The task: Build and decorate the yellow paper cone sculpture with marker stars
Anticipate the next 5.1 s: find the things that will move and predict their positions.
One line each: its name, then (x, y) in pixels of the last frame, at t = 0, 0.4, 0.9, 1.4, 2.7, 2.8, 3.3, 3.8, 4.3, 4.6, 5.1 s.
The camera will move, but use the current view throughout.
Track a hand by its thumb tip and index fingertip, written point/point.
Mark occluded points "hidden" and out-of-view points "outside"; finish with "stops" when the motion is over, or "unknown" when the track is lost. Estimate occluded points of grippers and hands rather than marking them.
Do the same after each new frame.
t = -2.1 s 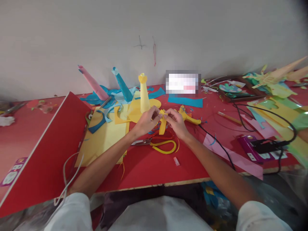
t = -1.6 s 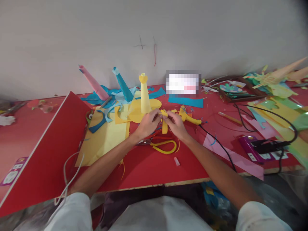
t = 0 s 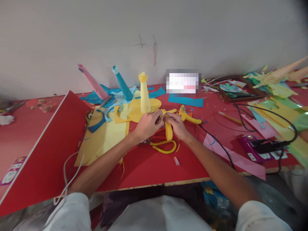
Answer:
yellow paper strip: (168, 128) (168, 126) (166, 126) (167, 127) (169, 128) (168, 128) (167, 114) (155, 91) (155, 117) (164, 112) (165, 112)
yellow paper cone with round base: (145, 98) (145, 98) (145, 98) (145, 98) (145, 98) (145, 98) (145, 98) (145, 98) (145, 98) (145, 98) (144, 91)
left hand: (160, 121)/(160, 122) (158, 114)/(160, 113) (160, 117)/(161, 119) (159, 119)/(160, 121) (157, 118)/(158, 119) (155, 114)/(156, 116) (166, 121)/(163, 118) (149, 100)/(149, 105) (151, 122)/(151, 126) (146, 104)/(140, 92) (151, 96)/(145, 90)
right hand: (163, 118)/(167, 123) (165, 114)/(169, 121) (164, 115)/(167, 122) (163, 116)/(168, 123) (162, 117)/(169, 124) (163, 115)/(170, 123) (173, 107)/(170, 114) (157, 124)/(155, 123) (159, 119)/(157, 115) (170, 110)/(167, 111) (170, 110)/(168, 115)

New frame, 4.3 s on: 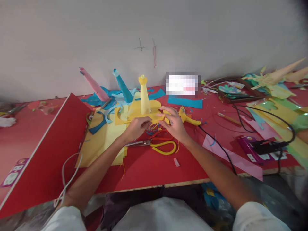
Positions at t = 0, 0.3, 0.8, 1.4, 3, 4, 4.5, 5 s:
yellow paper strip: (155, 119) (164, 114) (165, 114) (153, 123) (150, 134) (157, 122) (160, 125) (161, 128)
yellow paper cone with round base: (145, 99) (145, 99) (144, 92) (146, 101) stops
scissors with yellow and red handles: (153, 143) (153, 143) (153, 143) (153, 143) (113, 132) (123, 137) stops
yellow hot glue gun: (188, 118) (188, 118) (188, 118) (188, 118) (188, 118) (192, 111) (187, 110) (187, 113)
left hand: (151, 123)/(151, 127) (146, 106)/(140, 94) (150, 98)/(145, 92) (157, 125)/(157, 120) (141, 130)/(148, 130) (152, 123)/(152, 126) (155, 126)/(156, 128) (156, 128)/(157, 128)
right hand: (159, 120)/(157, 117) (170, 111)/(167, 112) (170, 111)/(168, 116) (159, 121)/(157, 123) (128, 151)/(123, 150) (197, 115)/(194, 108) (180, 114)/(186, 114) unknown

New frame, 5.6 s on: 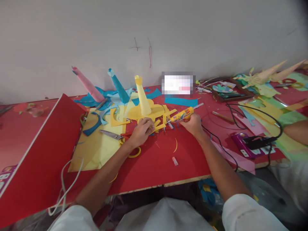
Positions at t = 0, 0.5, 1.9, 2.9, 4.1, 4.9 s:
yellow hot glue gun: (184, 115) (183, 115) (182, 114) (179, 117) stops
right hand: (178, 120)/(183, 120) (178, 121)/(183, 120) (178, 119)/(182, 120) (177, 121)/(179, 115) (179, 121)/(179, 117) (177, 122)/(178, 114)

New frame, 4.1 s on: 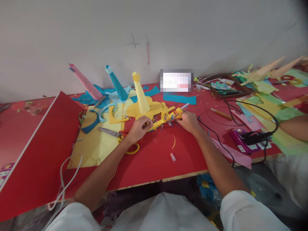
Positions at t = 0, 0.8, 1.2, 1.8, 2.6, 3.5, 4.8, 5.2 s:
yellow paper strip: (157, 124) (156, 126) (156, 126) (157, 125) (155, 127) (149, 122) (148, 112) (151, 118)
yellow hot glue gun: (176, 114) (177, 114) (181, 111) (191, 108) (191, 111) stops
left hand: (152, 125)/(151, 126) (150, 127)/(151, 126) (151, 127)/(153, 126) (153, 126)/(148, 128) (153, 128)/(148, 128) (152, 123)/(145, 123) (149, 118)/(146, 121) (153, 122)/(150, 124)
right hand: (177, 118)/(177, 114) (175, 119)/(177, 111) (178, 116)/(182, 112) (192, 106)/(193, 114) (172, 101)/(165, 100) (151, 116)/(152, 121) (163, 109)/(159, 120) (154, 114)/(156, 119)

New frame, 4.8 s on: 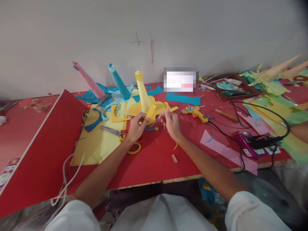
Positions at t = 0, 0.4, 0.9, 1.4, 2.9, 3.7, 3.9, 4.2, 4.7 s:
yellow paper strip: (150, 112) (153, 118) (152, 114) (154, 119) (156, 115) stops
left hand: (151, 119)/(148, 121) (155, 122)/(152, 124) (152, 119)/(149, 122) (156, 123)/(153, 124) (152, 120)/(149, 123) stops
right hand: (166, 109)/(161, 120) (156, 114)/(158, 119) (163, 109)/(165, 117) (157, 115)/(157, 118) (167, 107)/(166, 112) (158, 113)/(160, 114) (159, 113)/(161, 117) (168, 107)/(166, 110) (162, 111)/(163, 111)

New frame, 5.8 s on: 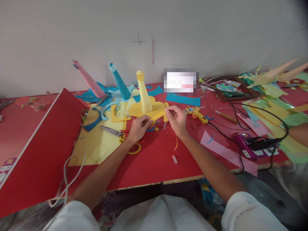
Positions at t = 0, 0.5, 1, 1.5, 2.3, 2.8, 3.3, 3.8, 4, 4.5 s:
yellow paper strip: (158, 115) (156, 115) (146, 107) (149, 116) (154, 118) (154, 122) (152, 121) (157, 121) (161, 124) (157, 132)
yellow hot glue gun: (196, 114) (196, 114) (196, 114) (196, 114) (196, 114) (196, 114) (196, 114) (194, 111) (194, 112) (194, 107)
left hand: (153, 120)/(151, 123) (152, 120)/(150, 123) (144, 114)/(141, 111) (146, 118)/(146, 114) (152, 121)/(152, 118) (151, 126)/(151, 122) (142, 122)/(145, 117) (150, 121)/(150, 119) (154, 124)/(153, 121) (151, 126)/(154, 124)
right hand: (166, 110)/(166, 112) (163, 111)/(163, 112) (164, 111)/(164, 117) (152, 124)/(152, 127) (171, 114)/(163, 111) (158, 122)/(153, 122) (169, 115)/(160, 111) (190, 114)/(199, 112) (192, 115)/(200, 113) (189, 113)/(196, 109)

